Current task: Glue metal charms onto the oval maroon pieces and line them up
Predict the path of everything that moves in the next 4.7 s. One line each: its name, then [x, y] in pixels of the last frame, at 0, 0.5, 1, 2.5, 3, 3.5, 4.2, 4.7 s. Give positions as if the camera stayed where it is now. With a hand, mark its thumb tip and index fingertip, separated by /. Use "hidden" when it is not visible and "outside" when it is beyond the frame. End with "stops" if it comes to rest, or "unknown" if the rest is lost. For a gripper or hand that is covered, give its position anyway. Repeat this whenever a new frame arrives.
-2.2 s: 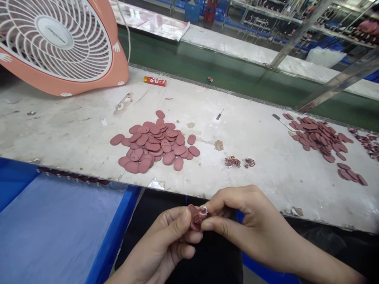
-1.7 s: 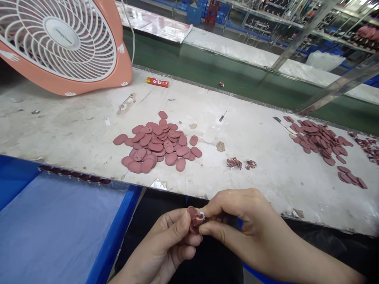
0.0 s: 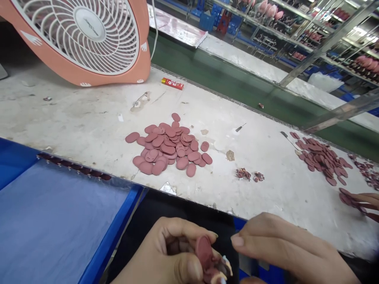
maroon oval piece: [204, 253] [201, 250] [196, 230] hidden hidden hidden hidden hidden
small painted figurine charm: [220, 270] [207, 248] [200, 242] hidden hidden hidden hidden hidden
left hand: [210, 261]/[211, 237] [199, 241]/[207, 248] [174, 243]/[178, 221] [107, 183]/[102, 181] stops

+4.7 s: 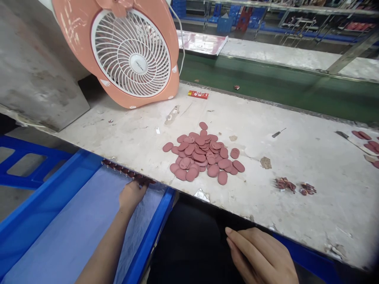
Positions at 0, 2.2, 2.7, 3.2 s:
left hand: [147, 184]/[143, 185] [148, 186]/[144, 185] [150, 186]/[145, 186] [134, 182]/[129, 179]

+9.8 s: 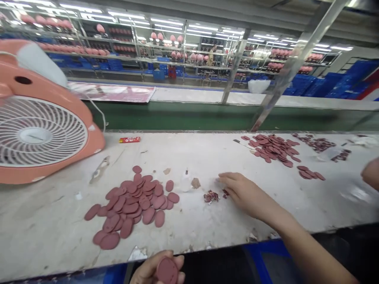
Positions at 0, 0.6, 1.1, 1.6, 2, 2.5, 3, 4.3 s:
small painted figurine charm: [226, 192] [236, 198] [207, 266] [196, 273] [193, 275] [191, 271] [188, 272] [185, 281]
right hand: [225, 185]/[215, 181] [238, 201]/[233, 200] [212, 276]/[207, 260] outside/[194, 279] [202, 283]/[187, 280] [199, 281]/[187, 280] [195, 283]/outside outside/[189, 283]

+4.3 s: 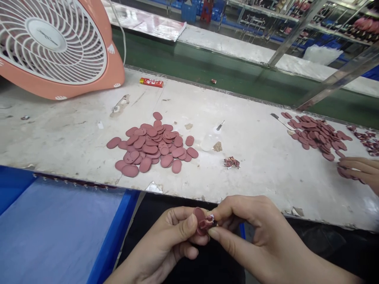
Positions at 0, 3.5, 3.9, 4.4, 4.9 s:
maroon oval piece: [200, 221] [169, 217] [170, 220] [171, 220] [151, 211]
small painted figurine charm: [208, 222] [174, 218] [171, 218] [179, 226] [141, 230]
left hand: [202, 215]/[209, 224] [164, 213]/[180, 207] [161, 214]/[180, 209] [166, 220]/[182, 214] [141, 236]/[129, 220]

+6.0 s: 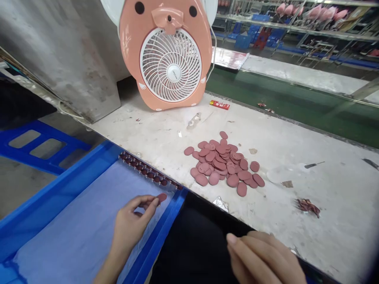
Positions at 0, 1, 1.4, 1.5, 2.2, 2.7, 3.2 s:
left hand: [159, 199]/[157, 202] [167, 186]/[164, 183] [171, 185]/[168, 182] [172, 185]/[168, 182] [165, 191]/[160, 190] [167, 191]/[163, 188] [172, 185]/[169, 182]
right hand: [236, 238]/[232, 237] [254, 220]/[253, 212] [257, 222]/[255, 213] [255, 222]/[253, 212] [252, 217]/[252, 213] stops

